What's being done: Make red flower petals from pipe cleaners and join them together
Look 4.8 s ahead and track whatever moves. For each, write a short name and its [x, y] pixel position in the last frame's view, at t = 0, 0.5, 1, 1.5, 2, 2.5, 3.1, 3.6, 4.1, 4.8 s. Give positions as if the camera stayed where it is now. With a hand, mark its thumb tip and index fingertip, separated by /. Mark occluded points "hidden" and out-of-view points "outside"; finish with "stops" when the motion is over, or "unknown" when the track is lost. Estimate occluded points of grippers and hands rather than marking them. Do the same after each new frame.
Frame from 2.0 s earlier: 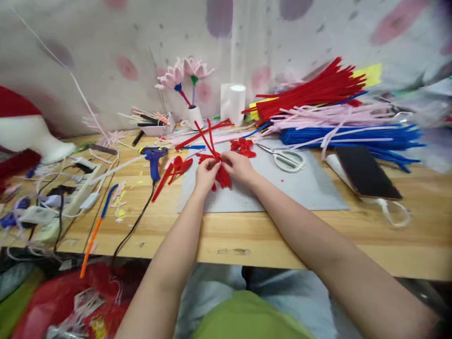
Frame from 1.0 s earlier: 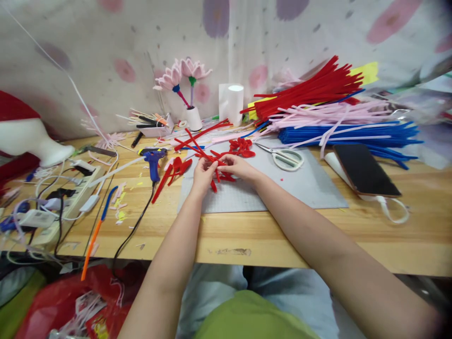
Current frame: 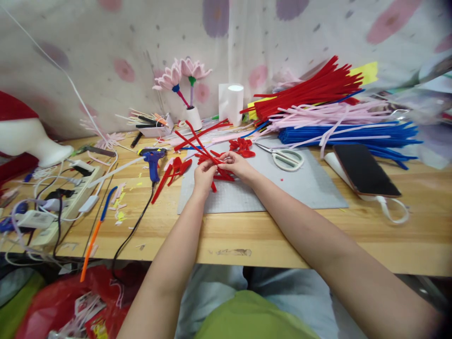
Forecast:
right hand: [218, 166]/[222, 160] [220, 161]/[222, 162] [220, 163]/[222, 163] [222, 168]/[222, 168] [219, 167]/[224, 169] [219, 164]/[223, 165] [221, 157]/[225, 161] [219, 159]/[223, 162] [215, 165]/[219, 165] [221, 161]/[223, 163]

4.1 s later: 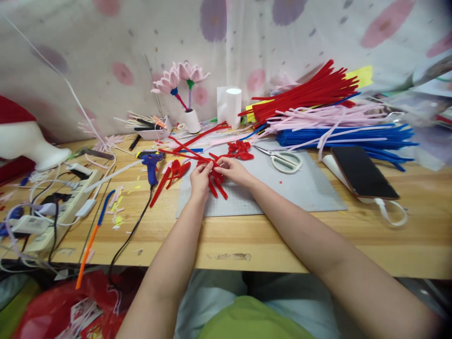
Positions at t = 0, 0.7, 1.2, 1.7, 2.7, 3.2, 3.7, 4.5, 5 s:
red pipe cleaner petal bunch with long stems: [213, 168] [217, 163] [223, 163] [225, 162] [225, 167] [228, 165] [227, 166] [217, 165] [216, 164]
left hand: [213, 162]/[212, 164] [220, 165]/[221, 163] [224, 167]/[226, 168] unknown
right hand: [214, 168]/[218, 168] [219, 164]/[221, 166] [223, 155]/[227, 161] [221, 158]/[226, 161] [221, 156]/[226, 158] [225, 155]/[228, 157] [222, 160]/[227, 161] [217, 160]/[221, 160] [217, 164]/[222, 166]

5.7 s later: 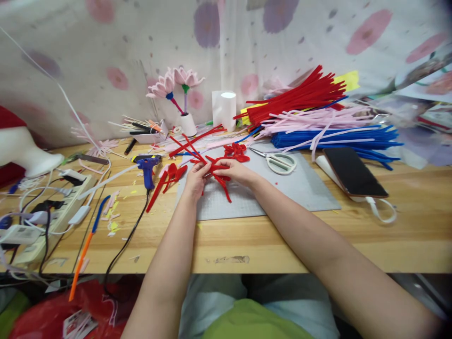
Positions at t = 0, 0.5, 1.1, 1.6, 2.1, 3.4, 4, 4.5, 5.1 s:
red pipe cleaner petal bunch with long stems: [212, 167] [214, 166] [211, 168] [210, 167] [211, 168] [209, 167] [211, 170] [220, 169] [223, 168]
left hand: [212, 164]/[209, 165] [215, 166]/[212, 164] [210, 164]/[206, 163] [210, 165]/[205, 161] [210, 163]/[208, 167] [209, 163]/[207, 167] [208, 162]/[210, 165] [228, 170]/[225, 171] [230, 170]/[226, 172]
right hand: [213, 173]/[215, 172] [218, 166]/[224, 167] [211, 174]/[216, 175] [213, 173]/[213, 172] [213, 166]/[215, 171] [215, 171]/[220, 175] [213, 172]/[219, 173] [221, 166]/[223, 164] [220, 159]/[226, 158]

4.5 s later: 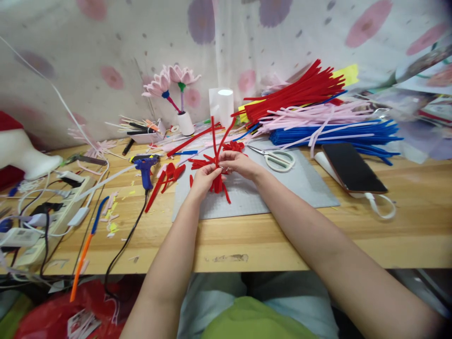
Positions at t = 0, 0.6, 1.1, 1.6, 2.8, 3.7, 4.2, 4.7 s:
red pipe cleaner petal bunch with long stems: [218, 168] [220, 167] [219, 168] [221, 168] [223, 168] [223, 169] [223, 168] [227, 168]
right hand: [219, 165]/[220, 163] [217, 157]/[224, 157] [216, 164]/[218, 162] [216, 157]/[222, 158] [218, 157]/[224, 159] [224, 152]/[225, 154] [219, 159]/[222, 161] [221, 161]/[225, 161]

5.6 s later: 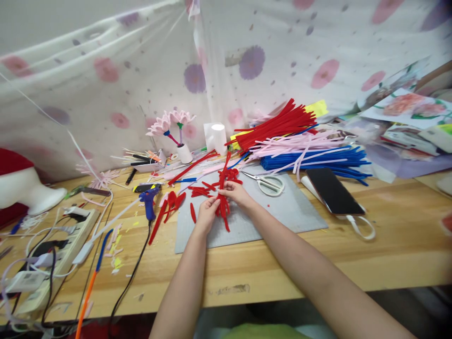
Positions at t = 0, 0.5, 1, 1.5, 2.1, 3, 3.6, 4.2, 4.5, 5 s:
left hand: [223, 199]/[224, 197] [221, 199]/[222, 200] [202, 167]/[191, 163] [224, 197]/[226, 195] [221, 195]/[225, 197] [221, 196]/[223, 197] [223, 193]/[222, 197] [222, 192]/[222, 196] [213, 192]/[215, 195] [214, 199]/[214, 199]
right hand: [217, 191]/[222, 190] [218, 194]/[221, 187] [221, 192]/[226, 188] [217, 194]/[221, 190] [216, 190]/[221, 190] [216, 190]/[220, 189] [217, 188]/[222, 189] [218, 185]/[226, 188] [215, 185]/[220, 189] [215, 196]/[216, 197]

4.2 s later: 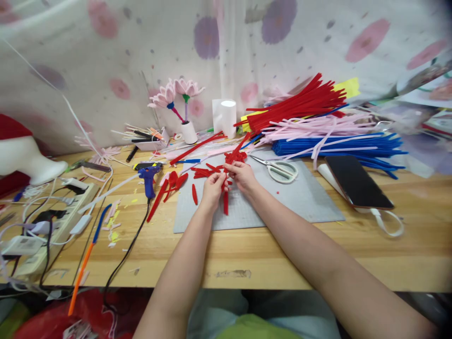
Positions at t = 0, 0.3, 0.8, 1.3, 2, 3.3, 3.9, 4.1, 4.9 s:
red pipe cleaner petal bunch with long stems: [227, 173] [218, 175] [217, 182] [216, 180] [211, 178] [211, 178] [208, 183] [208, 185] [212, 183]
left hand: [227, 172]/[227, 177] [217, 173]/[219, 176] [218, 180]/[218, 179] [217, 174]/[218, 174] [212, 173]/[213, 175] [213, 172]/[214, 173] [203, 173]/[204, 173] [203, 174]/[204, 173] [213, 174]/[215, 173]
right hand: [223, 164]/[231, 170] [220, 165]/[225, 170] [219, 175]/[220, 177] [214, 170]/[220, 172] [213, 165]/[211, 155] [212, 169]/[211, 168] [208, 180]/[208, 181] [206, 182]/[208, 184] [212, 183]/[214, 183]

